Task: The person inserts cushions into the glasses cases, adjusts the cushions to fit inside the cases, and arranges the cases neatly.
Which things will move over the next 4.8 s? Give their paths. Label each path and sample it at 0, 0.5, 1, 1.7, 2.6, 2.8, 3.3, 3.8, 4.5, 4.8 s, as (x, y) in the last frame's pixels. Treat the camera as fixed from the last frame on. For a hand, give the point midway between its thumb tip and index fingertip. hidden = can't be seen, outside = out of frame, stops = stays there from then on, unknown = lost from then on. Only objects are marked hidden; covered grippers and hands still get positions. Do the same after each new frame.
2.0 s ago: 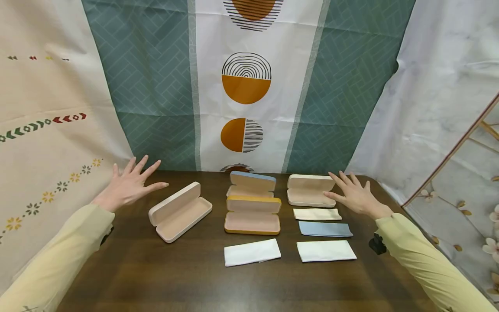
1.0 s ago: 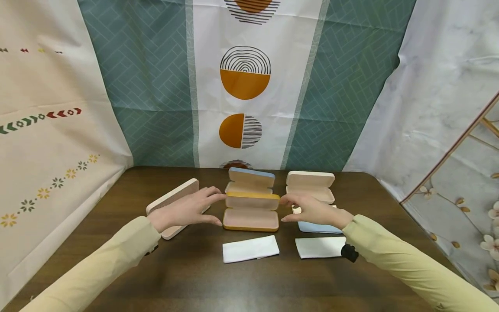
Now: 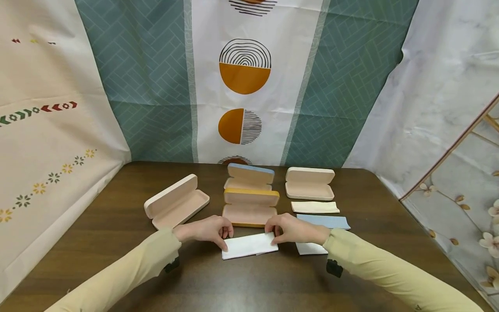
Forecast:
folded white cloth: (249, 245) (250, 244) (250, 219) (231, 192) (191, 199) (186, 202) (183, 206) (181, 209) (180, 211) (178, 213)
left hand: (226, 245) (224, 243) (227, 221) (209, 199) (171, 212) (166, 215) (164, 218) (158, 220) (156, 219) (148, 212)
right hand: (267, 241) (268, 237) (266, 211) (246, 180) (205, 182) (200, 187) (196, 192) (196, 195) (197, 192) (193, 184)

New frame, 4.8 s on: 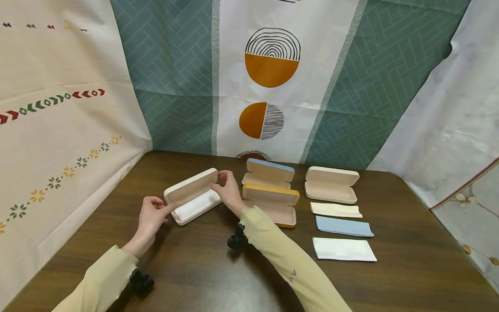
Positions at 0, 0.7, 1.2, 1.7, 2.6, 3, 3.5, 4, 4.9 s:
left hand: (168, 203) (166, 190) (166, 185) (166, 185) (169, 189) stops
right hand: (212, 178) (210, 173) (213, 173) (214, 174) (216, 181) (217, 185) (218, 189) stops

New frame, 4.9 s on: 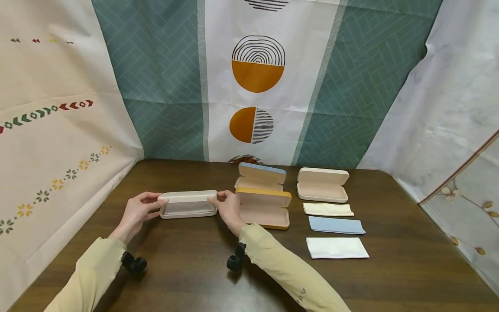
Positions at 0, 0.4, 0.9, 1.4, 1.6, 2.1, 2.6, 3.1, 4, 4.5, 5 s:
white glasses case: (188, 205) (187, 204) (187, 199) (185, 193) stops
left hand: (161, 198) (161, 202) (160, 198) (160, 190) (160, 188) (161, 186) (161, 178) (178, 168) (268, 205) (308, 231) (312, 239)
right hand: (208, 196) (208, 202) (207, 200) (205, 194) (204, 193) (205, 191) (197, 187) (203, 177) (297, 189) (342, 225) (353, 240)

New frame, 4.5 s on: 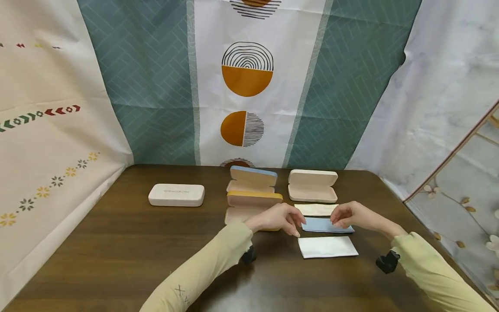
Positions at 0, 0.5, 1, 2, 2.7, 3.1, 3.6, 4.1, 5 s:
folded white cloth: (327, 247) (327, 247) (328, 247) (309, 214) (273, 214) (255, 214) (253, 215) (253, 216) (254, 220)
left hand: (299, 230) (304, 239) (303, 243) (287, 209) (251, 212) (235, 212) (231, 213) (232, 214) (226, 202)
right hand: (332, 224) (343, 238) (344, 243) (328, 210) (293, 213) (275, 214) (273, 215) (272, 214) (278, 203)

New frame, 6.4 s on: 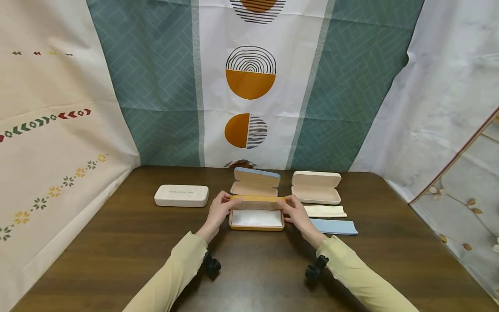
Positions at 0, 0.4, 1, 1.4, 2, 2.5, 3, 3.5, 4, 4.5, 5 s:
yellow glasses case: (257, 211) (257, 214) (257, 216) (257, 217) (257, 218) (258, 218) (257, 220) (256, 220) (244, 220) (231, 219) (211, 220)
left hand: (234, 199) (235, 202) (234, 205) (233, 207) (233, 209) (234, 210) (233, 217) (232, 217) (220, 215) (206, 215) (187, 215)
right hand: (277, 200) (278, 205) (277, 207) (277, 208) (277, 211) (278, 213) (278, 221) (277, 220) (264, 217) (251, 216) (233, 216)

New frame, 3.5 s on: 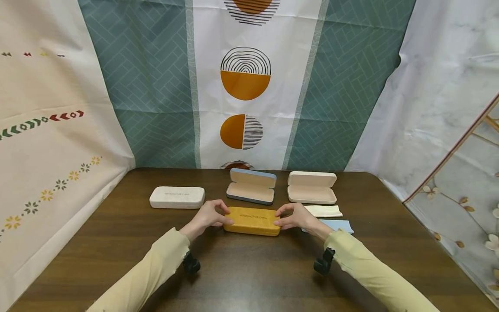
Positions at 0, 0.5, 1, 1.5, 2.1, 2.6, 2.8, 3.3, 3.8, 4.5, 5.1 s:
yellow glasses case: (252, 220) (239, 220) (225, 220) (203, 221) (182, 221) (175, 220) (169, 221) (164, 220) (162, 223) stops
left hand: (228, 218) (216, 216) (202, 216) (183, 217) (164, 217) (153, 218) (147, 219) (141, 220) (142, 219) (153, 203) (209, 199)
right hand: (273, 221) (261, 218) (247, 217) (229, 217) (212, 218) (202, 219) (197, 220) (191, 220) (191, 219) (215, 211) (256, 204)

